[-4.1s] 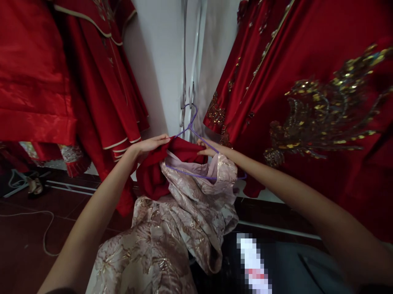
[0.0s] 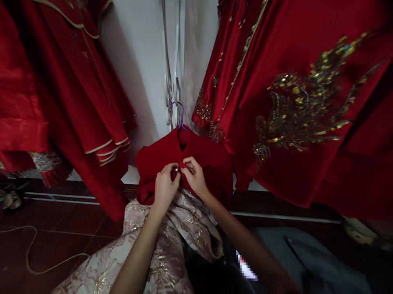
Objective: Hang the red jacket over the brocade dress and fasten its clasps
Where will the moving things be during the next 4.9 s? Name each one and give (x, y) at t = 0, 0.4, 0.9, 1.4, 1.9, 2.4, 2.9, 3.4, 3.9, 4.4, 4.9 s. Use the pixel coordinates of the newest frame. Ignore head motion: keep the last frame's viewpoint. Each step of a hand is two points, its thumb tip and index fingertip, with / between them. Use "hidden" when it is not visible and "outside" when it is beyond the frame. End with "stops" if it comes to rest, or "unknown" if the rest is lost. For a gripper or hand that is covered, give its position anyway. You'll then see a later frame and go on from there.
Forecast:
red jacket with floral clasps: (183, 159) (181, 162) (181, 162) (182, 163) (181, 163) (183, 166) (184, 166) (182, 166) (181, 166) stops
left hand: (179, 173)/(179, 166) (176, 173)/(175, 170) (177, 173)/(178, 168) (181, 171)/(182, 168) (182, 166)/(183, 167) (175, 188)/(177, 171) (185, 185)/(186, 181) (184, 188)/(181, 179) (196, 194)/(196, 185) (171, 183)/(169, 180) (162, 182)/(163, 178)
right hand: (183, 168)/(184, 165) (184, 171)/(183, 165) (184, 170)/(184, 165) (186, 169)/(185, 162) (184, 165)/(184, 157) (192, 184)/(196, 173) (211, 173)/(210, 175) (202, 171)/(199, 176) (195, 177)/(196, 172) (190, 175)/(191, 174) (169, 184)/(171, 175)

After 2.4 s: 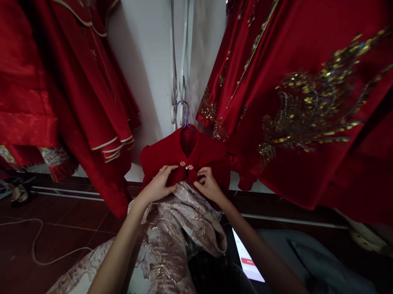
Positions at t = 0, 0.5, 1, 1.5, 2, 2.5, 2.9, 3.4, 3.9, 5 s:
left hand: (178, 186)/(180, 169) (189, 183)/(189, 180) (186, 186)/(184, 177) (199, 193)/(199, 184) (175, 181)/(172, 178) (166, 180)/(167, 176) (167, 182)/(168, 178) (163, 178)/(158, 173) (161, 177)/(158, 172) (164, 189)/(161, 179)
right hand: (195, 183)/(199, 172) (214, 173)/(213, 175) (205, 170)/(202, 175) (198, 176)/(199, 171) (193, 174)/(195, 172) (173, 182)/(174, 173) (174, 179)/(177, 173) (172, 178)/(174, 176) (166, 171)/(166, 171) (189, 183)/(188, 183)

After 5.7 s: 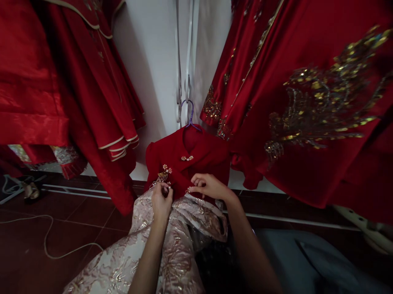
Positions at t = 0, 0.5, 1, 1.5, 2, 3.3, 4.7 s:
left hand: (171, 189)/(169, 188) (175, 190)/(172, 186) (173, 188)/(171, 184) (175, 188)/(172, 184) (174, 189)/(173, 185) (177, 190)/(173, 188) (166, 177)/(168, 176)
right hand: (190, 190)/(192, 187) (176, 188)/(178, 185) (176, 185)/(178, 183) (177, 184)/(179, 182) (177, 184)/(178, 182) (180, 189)/(179, 184) (182, 187)/(182, 184)

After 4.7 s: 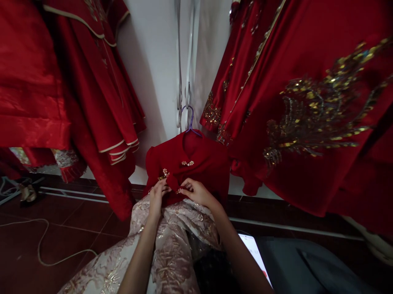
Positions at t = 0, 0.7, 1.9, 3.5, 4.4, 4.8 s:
red jacket with floral clasps: (187, 168) (188, 169) (192, 171) hidden (153, 191) (153, 191)
pale pink brocade dress: (171, 231) (171, 231) (171, 231) (179, 214) (173, 217) (183, 220)
left hand: (165, 182)/(167, 181) (168, 176)/(168, 175) (192, 165)/(197, 167) unknown
right hand: (181, 192)/(182, 188) (186, 201)/(187, 196) (197, 208)/(195, 202) (221, 156)/(220, 156) (235, 172)/(234, 173) (242, 159)/(239, 157)

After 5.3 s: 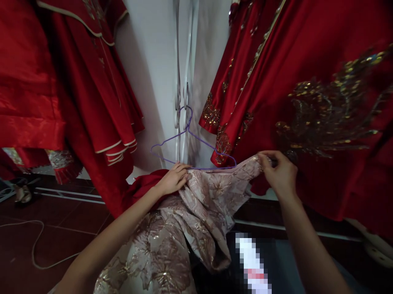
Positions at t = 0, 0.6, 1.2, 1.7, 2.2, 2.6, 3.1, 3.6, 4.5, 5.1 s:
red jacket with floral clasps: (145, 187) (145, 187) (145, 187) (145, 187) (145, 187) (145, 187) (145, 187) (145, 187) (151, 188) (170, 173)
left hand: (188, 177)/(190, 181) (200, 177)/(203, 180) (149, 166)/(151, 167) (151, 159)/(152, 160) (152, 159)/(153, 160) (153, 163)/(152, 164) (151, 162)/(150, 163) (156, 154)/(156, 154) (152, 156)/(150, 158) (175, 141)/(171, 144)
right hand: (263, 156)/(261, 154) (230, 149)/(228, 147) (226, 147)/(225, 146) (226, 147)/(225, 146) (226, 147)/(225, 145) (226, 147)/(226, 145) (226, 147)/(225, 145) (225, 147)/(224, 146) (225, 148)/(223, 148) unknown

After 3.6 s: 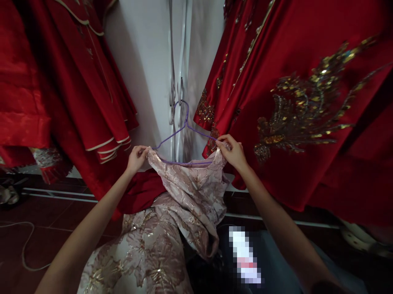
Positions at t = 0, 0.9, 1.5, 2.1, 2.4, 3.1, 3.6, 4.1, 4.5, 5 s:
red jacket with floral clasps: (141, 190) (142, 183) (155, 167) (148, 164) (154, 157) (185, 150) (185, 150) (187, 152) (181, 156) (178, 153)
left hand: (149, 151)/(149, 151) (144, 152)/(143, 155) (167, 137)/(164, 140) (154, 136)/(156, 141) (155, 137)/(158, 143) (158, 145)/(155, 149) (157, 144)/(154, 148) (157, 146)/(155, 149) (161, 146)/(160, 149) (160, 161)/(158, 156)

